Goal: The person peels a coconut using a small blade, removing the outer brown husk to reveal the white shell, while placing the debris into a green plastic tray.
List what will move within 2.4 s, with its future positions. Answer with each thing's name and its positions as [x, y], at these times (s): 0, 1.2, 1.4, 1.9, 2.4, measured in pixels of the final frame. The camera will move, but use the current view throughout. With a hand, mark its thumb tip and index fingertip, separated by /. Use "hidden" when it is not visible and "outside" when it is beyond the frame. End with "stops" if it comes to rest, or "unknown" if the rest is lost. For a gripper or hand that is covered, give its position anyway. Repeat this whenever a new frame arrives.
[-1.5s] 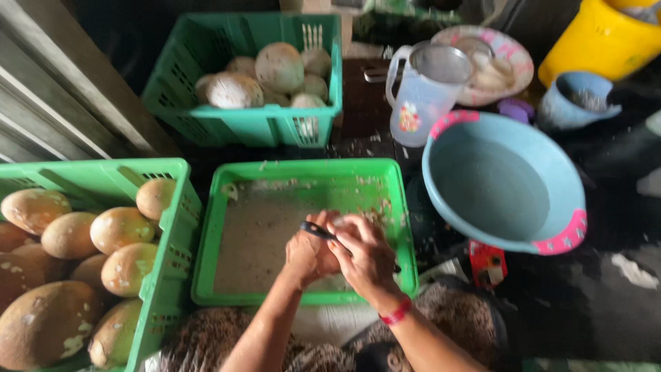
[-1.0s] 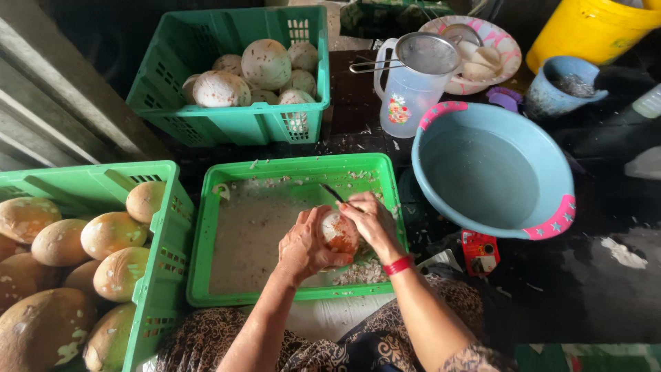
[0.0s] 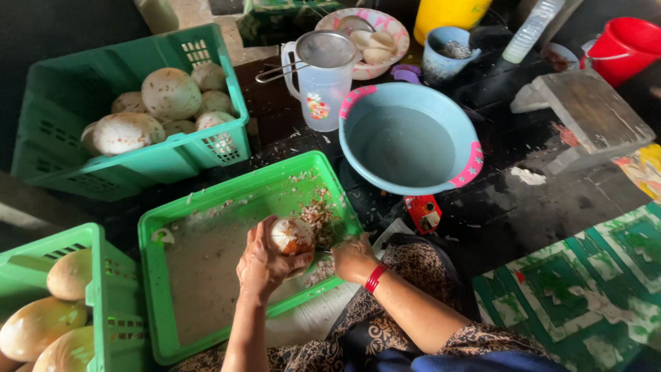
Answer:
small black peeling knife: [326, 250] [349, 252] stops
right hand: [341, 262]/[342, 265] [443, 328]/[436, 276] [448, 314]/[449, 314] [568, 255]/[597, 254] outside

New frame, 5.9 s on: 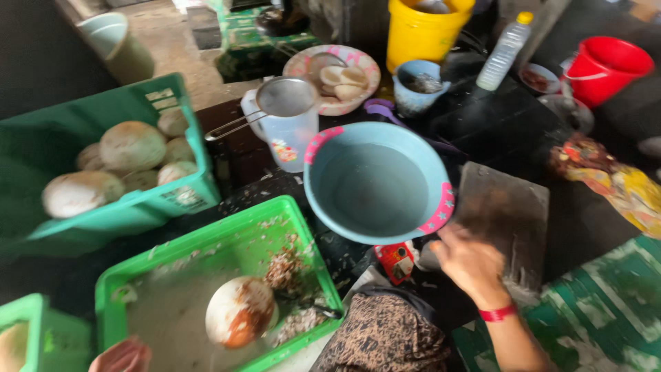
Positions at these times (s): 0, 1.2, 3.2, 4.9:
partly peeled coconut: [241, 312] [252, 299] [241, 304] hidden
black smartphone: hidden hidden [540, 264] [583, 312]
left hand: [142, 354]/[137, 342] [270, 323]/[243, 272] [262, 325]/[235, 280] unknown
right hand: [435, 244]/[441, 231] [332, 272]/[329, 270] [591, 257]/[588, 263] outside

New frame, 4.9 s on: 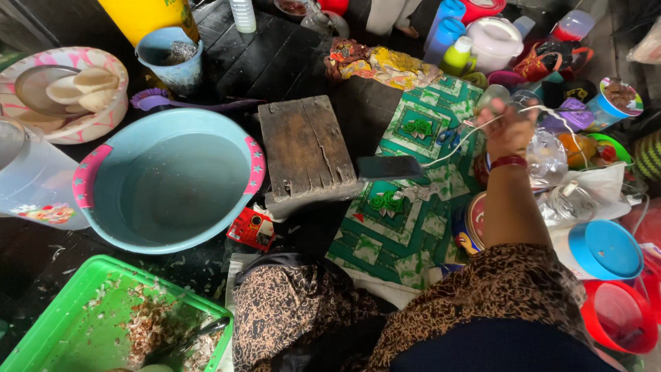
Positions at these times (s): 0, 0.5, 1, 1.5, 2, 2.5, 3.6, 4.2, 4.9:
small black peeling knife: [201, 332] [201, 332] [201, 332] [201, 332] [201, 332] hidden [142, 334] [103, 343] [152, 340]
black smartphone: [389, 167] [434, 186] [407, 183] [392, 167] hidden hidden hidden hidden hidden
white charging cable: [506, 116] [482, 194] [455, 207] [425, 222] hidden hidden hidden hidden hidden
right hand: [514, 108]/[534, 99] [586, 185]/[573, 161] [423, 194]/[415, 171] [389, 202]/[401, 168] [255, 186]/[262, 157] [199, 312]/[173, 297] [141, 331]/[160, 319] [126, 329]/[163, 312] [154, 331]/[187, 309]

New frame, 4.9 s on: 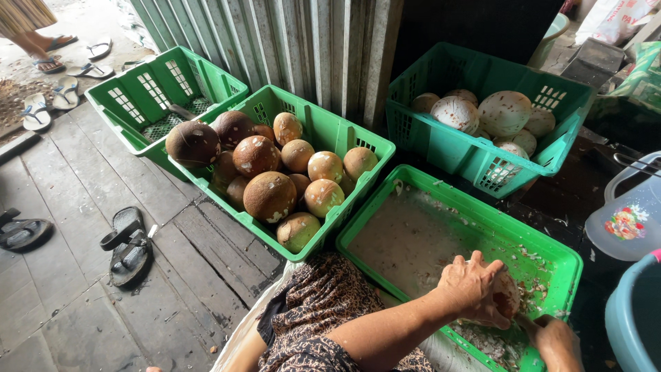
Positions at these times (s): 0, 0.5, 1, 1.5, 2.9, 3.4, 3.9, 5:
partly peeled coconut: [497, 293] [497, 294] [511, 303] [493, 297] stops
small black peeling knife: [524, 320] [522, 325] [532, 370] [532, 370] [532, 370] [532, 370] [532, 370] [529, 302]
left hand: [507, 329]/[499, 270] [506, 330]/[498, 270] [511, 338]/[510, 281] [503, 326]/[498, 269] stops
right hand: [514, 311]/[528, 339] [508, 317]/[531, 339] outside outside outside unknown

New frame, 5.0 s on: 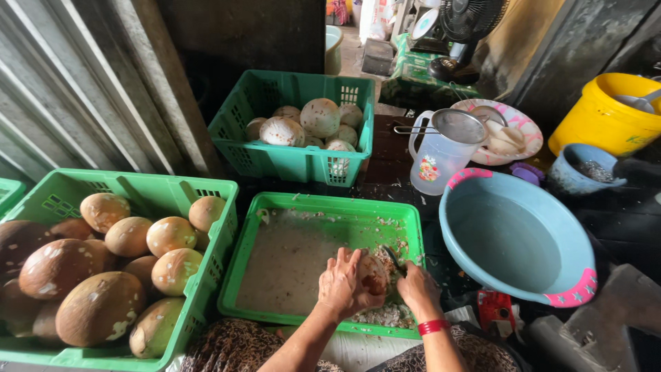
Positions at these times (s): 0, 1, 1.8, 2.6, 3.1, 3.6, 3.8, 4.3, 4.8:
small black peeling knife: [396, 263] [398, 289] [397, 283] [389, 263] [389, 256] [373, 257] [383, 246] [387, 244] [354, 274]
right hand: [404, 281]/[404, 276] [393, 294]/[394, 290] [391, 286]/[391, 283] [397, 269]/[391, 265] [397, 264]/[393, 262] [381, 266]/[379, 269] [383, 265]/[379, 270] [388, 258]/[384, 262] [368, 282]/[365, 273]

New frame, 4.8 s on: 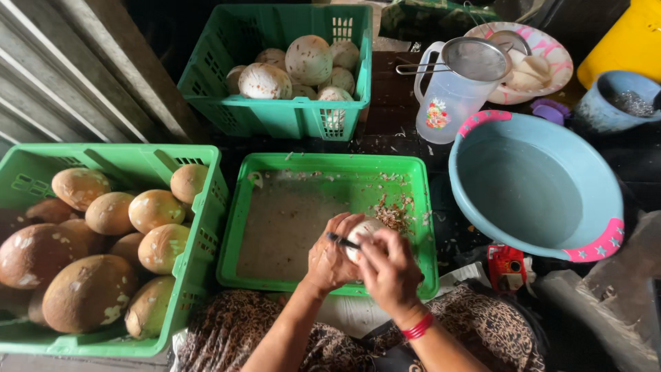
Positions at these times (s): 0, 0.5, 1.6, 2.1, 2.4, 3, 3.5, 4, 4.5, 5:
partly peeled coconut: [362, 243] [361, 246] [370, 241] [369, 236] [363, 242] [372, 240] [377, 240] [376, 239] [363, 237] [365, 236]
small black peeling knife: [348, 243] [367, 213] [387, 206] [378, 198] [393, 213] [389, 207] [389, 205] [379, 205] [389, 207] [370, 216]
left hand: [377, 275]/[362, 218] [378, 275]/[363, 220] [387, 270]/[369, 216] [384, 272]/[370, 216] [373, 271]/[357, 213] [389, 274]/[377, 216] [385, 259]/[380, 215] [389, 272]/[377, 216] [372, 246]/[349, 207] [387, 265]/[373, 210]
right hand: [364, 248]/[361, 239] [374, 230]/[371, 221] [388, 220]/[381, 220] [380, 213]/[376, 213] [392, 216]/[386, 211] [387, 222]/[384, 219] [386, 219]/[380, 217] [380, 220]/[382, 217] [388, 217]/[380, 214] [377, 222]/[373, 214]

